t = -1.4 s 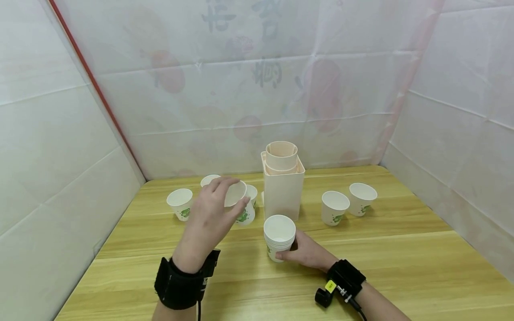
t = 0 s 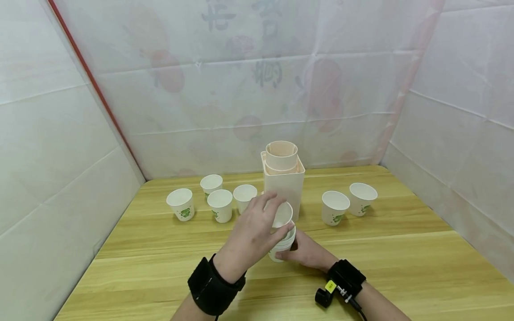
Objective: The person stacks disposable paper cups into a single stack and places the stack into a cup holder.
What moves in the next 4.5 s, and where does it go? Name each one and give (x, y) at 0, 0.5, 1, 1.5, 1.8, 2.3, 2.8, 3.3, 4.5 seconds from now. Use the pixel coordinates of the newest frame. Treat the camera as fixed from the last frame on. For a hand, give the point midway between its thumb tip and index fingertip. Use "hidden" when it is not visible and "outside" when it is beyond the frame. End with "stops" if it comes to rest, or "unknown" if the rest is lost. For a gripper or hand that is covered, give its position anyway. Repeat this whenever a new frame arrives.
white paper cup with green logo: (281, 219) (282, 223) (284, 227) (286, 229) (285, 229) (279, 229) stops
left hand: (292, 214) (293, 220) (295, 226) (294, 232) (293, 232) (271, 206) (230, 181) (196, 182) (184, 195)

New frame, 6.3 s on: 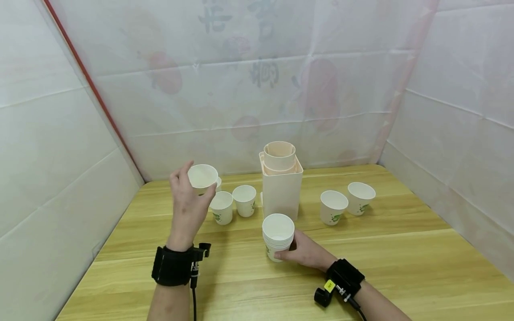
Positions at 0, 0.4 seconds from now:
white paper cup with green logo: (203, 182) (218, 182)
left hand: (205, 174) (220, 175)

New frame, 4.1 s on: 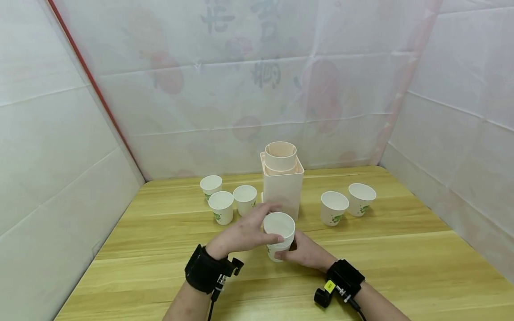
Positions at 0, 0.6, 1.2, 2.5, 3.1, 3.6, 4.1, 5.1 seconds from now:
white paper cup with green logo: (222, 208) (222, 208) (222, 208) (222, 203) (225, 190) (244, 194) (269, 206) (280, 222)
left hand: (286, 224) (239, 188) (224, 192) (223, 194) (228, 184) (247, 185) (273, 197) (287, 219)

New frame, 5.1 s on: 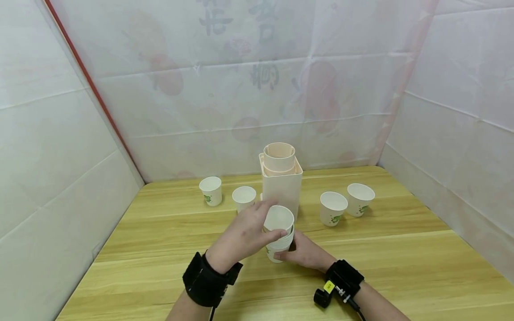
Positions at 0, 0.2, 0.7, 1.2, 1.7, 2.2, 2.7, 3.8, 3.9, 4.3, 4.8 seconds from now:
white paper cup with green logo: (211, 191) (211, 191) (211, 191) (211, 191) (211, 191) (211, 191) (213, 188) (209, 187) (208, 186) (208, 177) (215, 176)
left hand: (285, 220) (286, 225) (285, 229) (270, 210) (240, 182) (213, 176) (213, 183) (206, 181) (206, 181) (208, 173) (226, 172)

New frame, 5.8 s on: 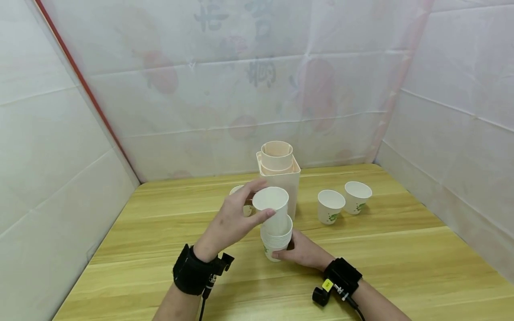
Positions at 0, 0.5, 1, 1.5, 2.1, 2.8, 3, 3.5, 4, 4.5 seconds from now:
white paper cup with green logo: (272, 210) (276, 217) (277, 223) stops
white paper cup with green logo: (238, 193) (238, 193) (238, 193) (238, 193) (238, 193) (238, 193) (246, 202) (246, 202) (241, 195) (238, 187)
left hand: (274, 198) (282, 212) (283, 220) (281, 225) (267, 205) (243, 187) (243, 193) (243, 195) (240, 189) (235, 177)

